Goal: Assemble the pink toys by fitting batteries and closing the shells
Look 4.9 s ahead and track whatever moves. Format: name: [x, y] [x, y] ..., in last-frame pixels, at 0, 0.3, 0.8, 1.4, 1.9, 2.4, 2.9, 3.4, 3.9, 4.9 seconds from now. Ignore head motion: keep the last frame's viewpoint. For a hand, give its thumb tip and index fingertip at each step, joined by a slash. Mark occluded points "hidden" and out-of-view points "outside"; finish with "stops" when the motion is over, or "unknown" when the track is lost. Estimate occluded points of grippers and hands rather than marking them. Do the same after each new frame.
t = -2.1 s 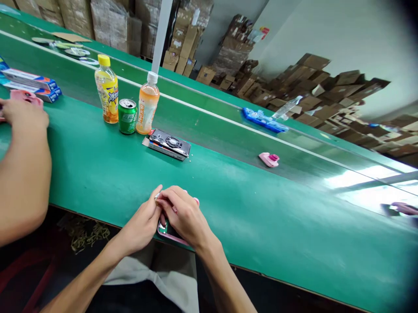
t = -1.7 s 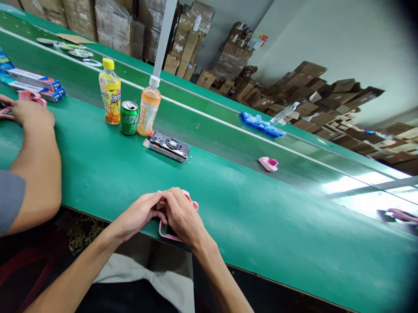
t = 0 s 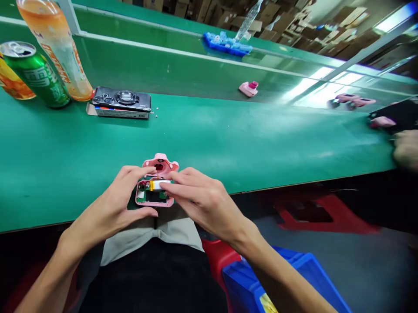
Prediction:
pink toy camera: [155, 183] [155, 175] [160, 171] [166, 175] [163, 177] [169, 187] [160, 174] [157, 151] [158, 166] [159, 159]
small silver battery: [160, 185] [160, 194] [158, 191] [160, 192] [162, 193] [163, 193] [149, 180] hidden hidden hidden
left hand: [156, 202]/[158, 174] [144, 188]/[150, 187] [144, 191]/[151, 188] [149, 206]/[156, 192] [147, 203]/[151, 197] [147, 202]/[152, 197] [138, 192]/[139, 186] [113, 132]/[132, 121] [127, 138]/[147, 141] [164, 154]/[142, 138]
right hand: [171, 192]/[158, 191] [170, 200]/[158, 197] [169, 201]/[159, 194] [166, 205]/[157, 194] [173, 205]/[170, 199] [146, 170]/[169, 165] [156, 160]/[157, 155] [158, 139]/[141, 133] [153, 144]/[141, 148] [160, 135]/[168, 145]

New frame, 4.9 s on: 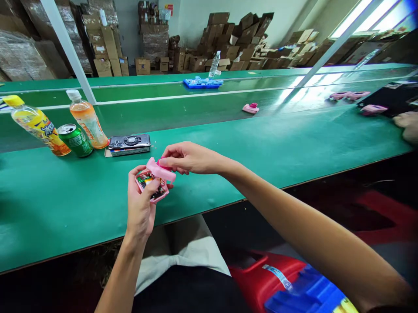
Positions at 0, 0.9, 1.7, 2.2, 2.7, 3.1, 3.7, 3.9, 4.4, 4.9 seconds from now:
pink toy camera: [155, 178] [143, 170] [170, 154] [178, 117] stops
pink toy camera: hidden hidden [83, 208] [102, 208] [148, 205] [178, 213] [168, 185] [164, 180] stops
small silver battery: hidden hidden [92, 171] [92, 171] [92, 171] [92, 171] [144, 197] [143, 193] [144, 188] [138, 186]
left hand: [160, 175]/[145, 168] [141, 170]/[133, 157] [117, 214]/[102, 203] [89, 208]/[93, 192] [128, 202]/[133, 190] [150, 223]/[152, 202] [150, 202]/[139, 197] [146, 199]/[143, 200] [146, 187]/[149, 186] [144, 191]/[149, 185]
right hand: [155, 164]/[163, 169] [142, 154]/[164, 167] [172, 165]/[176, 154] [172, 123]/[181, 113] [175, 208]/[166, 187] [191, 168]/[193, 156] [166, 178]/[163, 168] [156, 172]/[150, 166] [149, 185]/[146, 189] [155, 185]/[151, 193]

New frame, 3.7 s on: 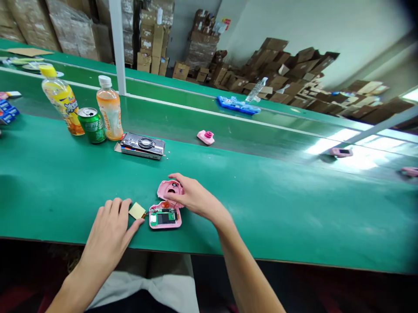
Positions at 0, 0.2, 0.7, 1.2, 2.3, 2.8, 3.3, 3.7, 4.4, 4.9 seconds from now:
pink toy camera: [167, 206] [166, 205] [162, 203] [162, 203] [162, 203] [155, 220] [157, 219] [155, 216] [156, 217] [159, 212]
small silver battery: [137, 211] [138, 209] [140, 204] [135, 199] [136, 201] [150, 203] [150, 207] [147, 209] [153, 218] [153, 225]
left hand: [142, 216]/[133, 205] [139, 212]/[136, 210] [144, 200]/[147, 198] [140, 202]/[148, 197] [136, 193]/[140, 190] [150, 190]/[160, 189] [151, 187]/[153, 188] [149, 186]/[153, 193] [150, 214]/[156, 202] [148, 212]/[150, 216]
right hand: [167, 196]/[168, 183] [159, 189]/[156, 179] [147, 198]/[143, 201] [153, 201]/[147, 206] unknown

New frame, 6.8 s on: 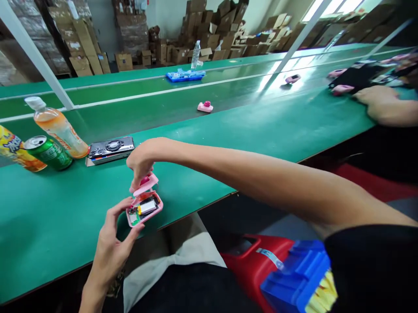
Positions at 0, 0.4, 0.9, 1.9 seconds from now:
pink toy camera: [144, 201] [129, 180] [117, 162] [128, 166]
left hand: [139, 221]/[132, 203] [105, 184]/[118, 170] [93, 165]/[113, 154] [112, 166]/[118, 160]
right hand: [127, 190]/[143, 181] [134, 182]/[137, 186] [120, 169]/[136, 171] [136, 166]/[137, 168]

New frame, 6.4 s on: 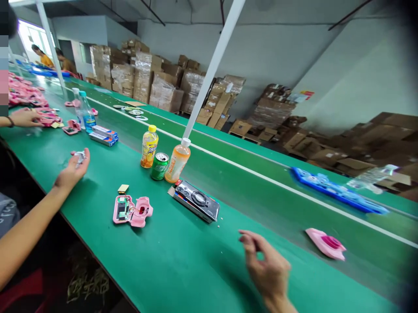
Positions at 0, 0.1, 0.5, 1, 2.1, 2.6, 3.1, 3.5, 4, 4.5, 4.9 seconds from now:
pink toy camera: [132, 210] [132, 210] [132, 212] [192, 291] [194, 291] [194, 291] [194, 291] [194, 291] [196, 292] [190, 288] [189, 288]
small silver battery: [123, 189] [123, 189] [126, 192] [178, 252] [172, 254] [170, 247] [183, 265] [189, 286] [192, 295] [185, 311] [180, 304]
right hand: [239, 236]/[234, 233] [190, 233]/[192, 221] [141, 213]/[141, 209] [204, 258]/[206, 242] [180, 268]/[169, 269] unknown

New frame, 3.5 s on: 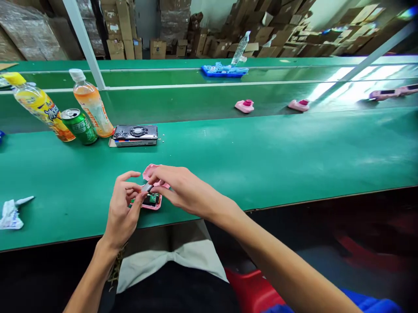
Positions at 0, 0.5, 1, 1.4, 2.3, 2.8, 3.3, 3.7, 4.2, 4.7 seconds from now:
pink toy camera: [150, 189] [154, 185] [155, 188] [155, 189] [157, 191] [157, 195] [141, 185] [133, 173] [137, 158] [128, 153]
small silver battery: [147, 187] [152, 189] [156, 200] [154, 201] [157, 200] [159, 201] [138, 191] hidden hidden hidden
left hand: [144, 191]/[144, 189] [141, 190]/[149, 181] [142, 194]/[147, 192] [142, 196]/[146, 196] [148, 210]/[150, 206] [150, 211]/[151, 200] [124, 190]/[124, 177] [105, 165]/[127, 159] [112, 150]/[137, 144] [107, 143]/[127, 141]
right hand: [150, 188]/[145, 189] [159, 191]/[154, 201] [167, 205]/[153, 202] [164, 209]/[153, 202] [174, 186]/[171, 188] [138, 168]/[159, 174] [148, 171]/[149, 173] [132, 164]/[127, 167] [140, 149]/[138, 159] [127, 145]/[146, 150]

